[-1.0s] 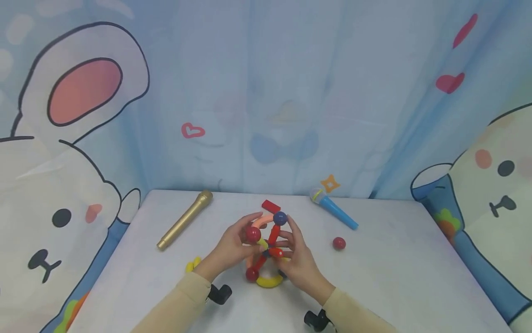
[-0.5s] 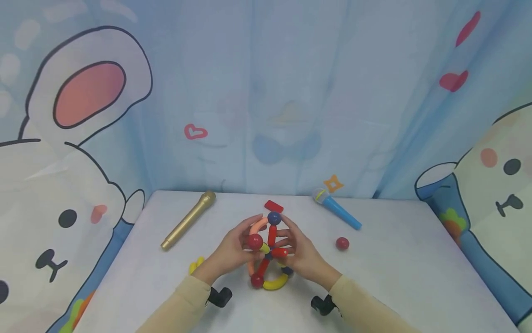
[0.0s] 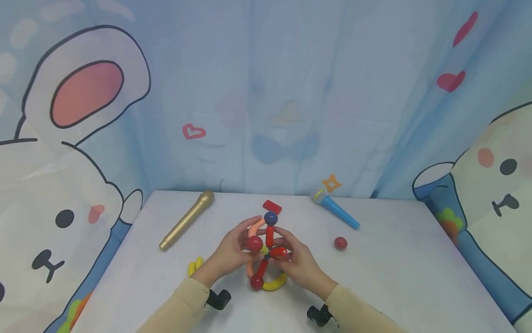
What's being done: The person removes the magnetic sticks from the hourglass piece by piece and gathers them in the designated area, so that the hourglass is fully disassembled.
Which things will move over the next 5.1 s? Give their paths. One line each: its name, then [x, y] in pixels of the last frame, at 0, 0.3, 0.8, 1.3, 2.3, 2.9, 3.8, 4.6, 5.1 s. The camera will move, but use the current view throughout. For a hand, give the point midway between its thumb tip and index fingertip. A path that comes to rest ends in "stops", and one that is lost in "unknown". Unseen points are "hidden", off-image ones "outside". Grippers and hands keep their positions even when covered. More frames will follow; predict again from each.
red magnetic ball: [255, 244] [261, 244] [261, 245] [261, 247] [267, 252] [266, 251] [350, 222] [357, 237] [360, 237]
peach curved magnetic stick: [255, 227] [253, 228] [250, 233] [248, 236] stops
blue magnetic ball: [271, 218] [264, 215] [257, 213] [254, 217] stops
red magnetic stick: [278, 252] [279, 244] [278, 241] [277, 243] hidden hidden [276, 241] stops
red magnetic stick: [269, 236] [265, 230] [262, 230] [260, 232] [259, 236] stops
right hand: [286, 241] [283, 237] [281, 237] [278, 241] [276, 249] [275, 249] [355, 221] [367, 235] [373, 238]

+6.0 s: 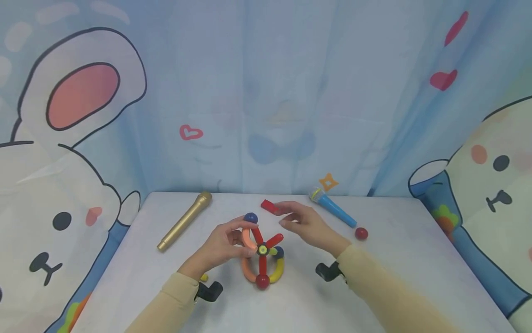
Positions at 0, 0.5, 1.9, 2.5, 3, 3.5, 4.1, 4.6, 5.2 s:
peach curved magnetic stick: [248, 240] [245, 238] [222, 252] [213, 266] [210, 268] [206, 264] stops
blue magnetic ball: [250, 218] [250, 218] [251, 218] [251, 219] [251, 218] [251, 219] [253, 218] [254, 215] [347, 227]
left hand: [271, 236] [269, 235] [246, 246] [233, 257] [230, 260] [241, 245] [276, 232] stops
right hand: [292, 214] [269, 219] [265, 218] [265, 218] [265, 218] [265, 218] [266, 217] [269, 213] [355, 224]

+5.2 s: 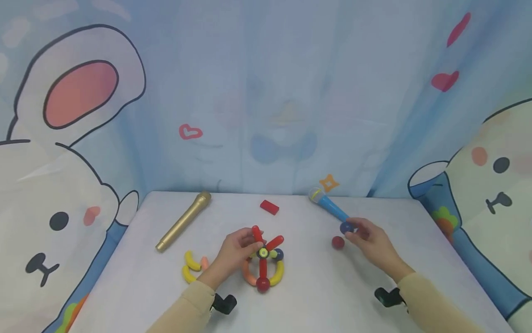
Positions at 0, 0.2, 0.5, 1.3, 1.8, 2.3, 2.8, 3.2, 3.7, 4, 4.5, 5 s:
blue magnetic ball: [347, 228] [355, 240] [352, 243] [355, 244] stops
red magnetic stick: [275, 242] [275, 242] [275, 243] [275, 242] [276, 241] [276, 239] [320, 251] [347, 267] stops
lime green magnetic stick: [263, 253] [263, 253] [263, 253] [263, 252] [263, 252] [264, 252] [262, 252] [261, 253] [262, 253] [269, 253] [274, 243] [325, 248]
left hand: [278, 236] [278, 237] [277, 237] [281, 247] [281, 247] [281, 247] [280, 248] [281, 250] [280, 251] [284, 250] stops
right hand: [355, 225] [366, 237] [365, 240] [349, 234] [285, 240] [286, 236] [328, 248] [354, 266] [360, 263] [315, 252] [286, 242] [334, 243]

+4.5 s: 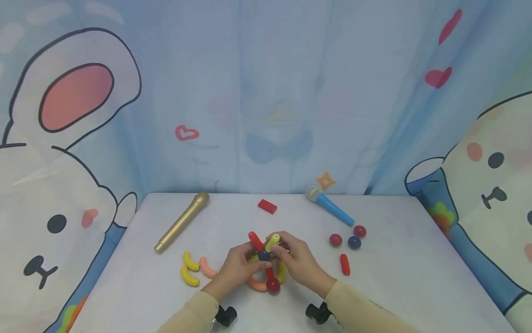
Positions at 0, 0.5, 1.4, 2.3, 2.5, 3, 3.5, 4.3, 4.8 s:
lime green magnetic stick: [272, 242] [322, 246] [353, 265] stops
red magnetic stick: [256, 241] [255, 242] [254, 242] [252, 244] [254, 246] [262, 239] [300, 236] [365, 265] [362, 266]
red magnetic stick: [269, 273] [269, 273] [269, 274] [273, 265] stops
right hand: [283, 241] [331, 241] [363, 263] [275, 242] [269, 247] [275, 240] [311, 233] [373, 265] [372, 264]

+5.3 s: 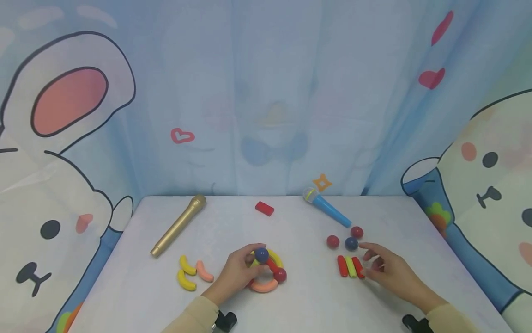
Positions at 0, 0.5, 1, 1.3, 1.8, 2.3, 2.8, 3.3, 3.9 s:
blue magnetic ball: [261, 254] [262, 254] [263, 253] [271, 243] [362, 243] stops
right hand: [368, 256] [283, 250] [275, 252] [284, 242] [368, 238] [376, 240] [379, 241] [386, 238] [289, 264]

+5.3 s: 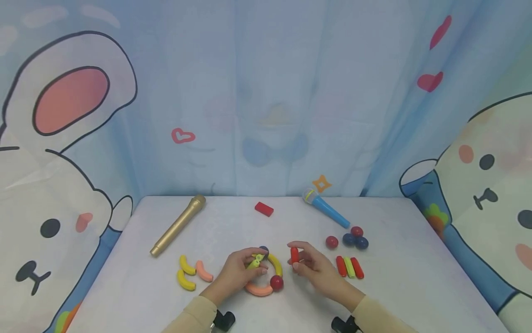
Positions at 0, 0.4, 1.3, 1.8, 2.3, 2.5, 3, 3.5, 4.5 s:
red magnetic stick: [294, 255] [366, 254] [378, 264] stops
lime green magnetic stick: [260, 257] [260, 257] [259, 257] [263, 256] [263, 260] [269, 253] [286, 251] [295, 244] [389, 265]
left hand: [282, 258] [282, 258] [280, 258] [279, 258] [272, 266] stops
right hand: [305, 252] [369, 252] [387, 261] [326, 248] [277, 259] [281, 257] [295, 254] [305, 242] [395, 262]

